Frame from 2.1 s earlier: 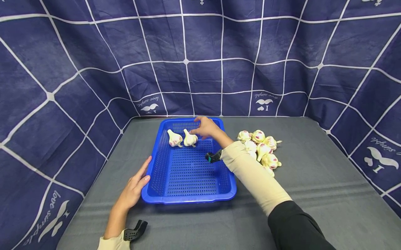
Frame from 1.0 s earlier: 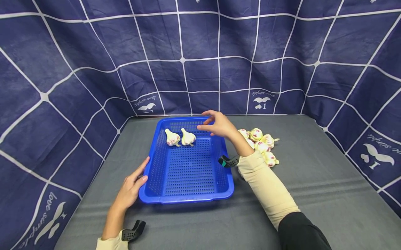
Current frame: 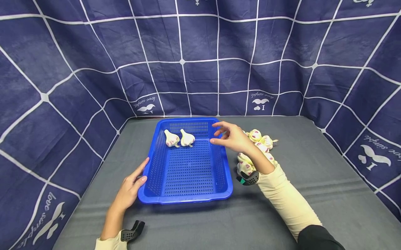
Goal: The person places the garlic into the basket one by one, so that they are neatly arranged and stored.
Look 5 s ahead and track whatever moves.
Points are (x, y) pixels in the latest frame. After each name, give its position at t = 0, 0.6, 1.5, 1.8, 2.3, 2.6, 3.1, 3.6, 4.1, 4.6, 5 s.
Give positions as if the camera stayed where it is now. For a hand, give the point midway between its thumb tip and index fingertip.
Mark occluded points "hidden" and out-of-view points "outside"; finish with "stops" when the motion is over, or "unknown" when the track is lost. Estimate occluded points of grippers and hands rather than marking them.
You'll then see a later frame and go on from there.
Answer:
white garlic bulb: (263, 173) (263, 173) (263, 173) (263, 173) (263, 173) (266, 173) (267, 175) (265, 175) (265, 176) (269, 177) (272, 173)
right hand: (209, 134) (223, 142) (244, 153) (250, 157) (258, 160) (260, 167) (264, 172) (262, 174) (261, 173) (265, 174) (269, 172)

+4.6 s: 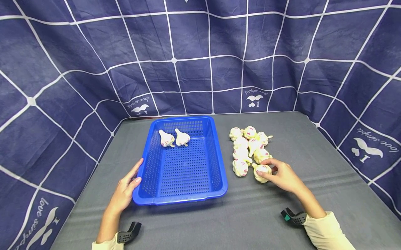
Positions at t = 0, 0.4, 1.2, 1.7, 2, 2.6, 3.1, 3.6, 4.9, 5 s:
white garlic bulb: (263, 174) (266, 169) (262, 159) (260, 158) (259, 158) (252, 155) (240, 150) (224, 147) (201, 135) (198, 135)
right hand: (260, 171) (264, 169) (262, 159) (260, 158) (258, 159) (250, 156) (238, 151) (222, 149) (196, 137) (194, 137)

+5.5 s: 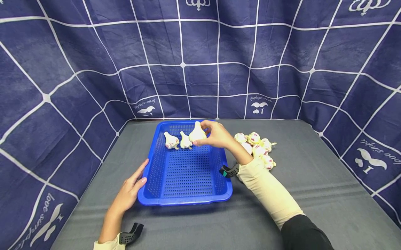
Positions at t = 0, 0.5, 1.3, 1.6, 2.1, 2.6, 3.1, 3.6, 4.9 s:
right hand: (193, 136) (188, 134) (195, 141) (197, 143) (197, 142) (197, 141) (196, 139) (195, 135) (204, 126)

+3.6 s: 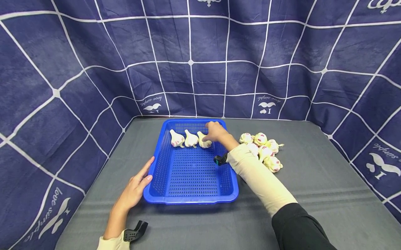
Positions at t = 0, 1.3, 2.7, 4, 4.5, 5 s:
right hand: (201, 134) (211, 126) (237, 141) (247, 173) (248, 178) (246, 179)

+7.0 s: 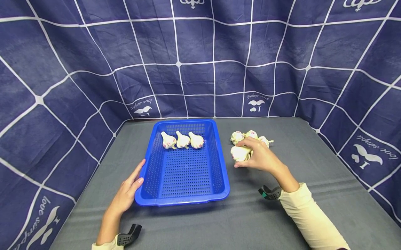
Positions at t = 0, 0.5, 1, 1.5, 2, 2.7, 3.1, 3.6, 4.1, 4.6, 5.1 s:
white garlic bulb: (240, 153) (234, 150) (225, 146) (214, 144) (204, 142) (185, 144) (180, 144) (174, 145) (172, 153) (169, 152) (167, 152)
right hand: (234, 159) (227, 151) (219, 150) (208, 146) (200, 145) (183, 149) (179, 147) (172, 149) (169, 156) (165, 155) (165, 153)

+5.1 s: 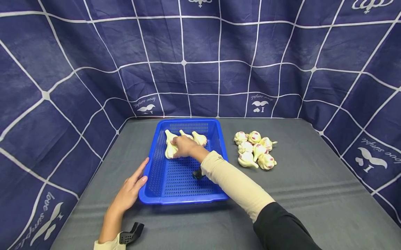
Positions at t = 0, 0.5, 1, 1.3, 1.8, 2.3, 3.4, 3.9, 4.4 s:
right hand: (169, 152) (171, 145) (175, 135) (184, 134) (200, 136) (217, 136) (238, 146) (243, 154) (242, 161)

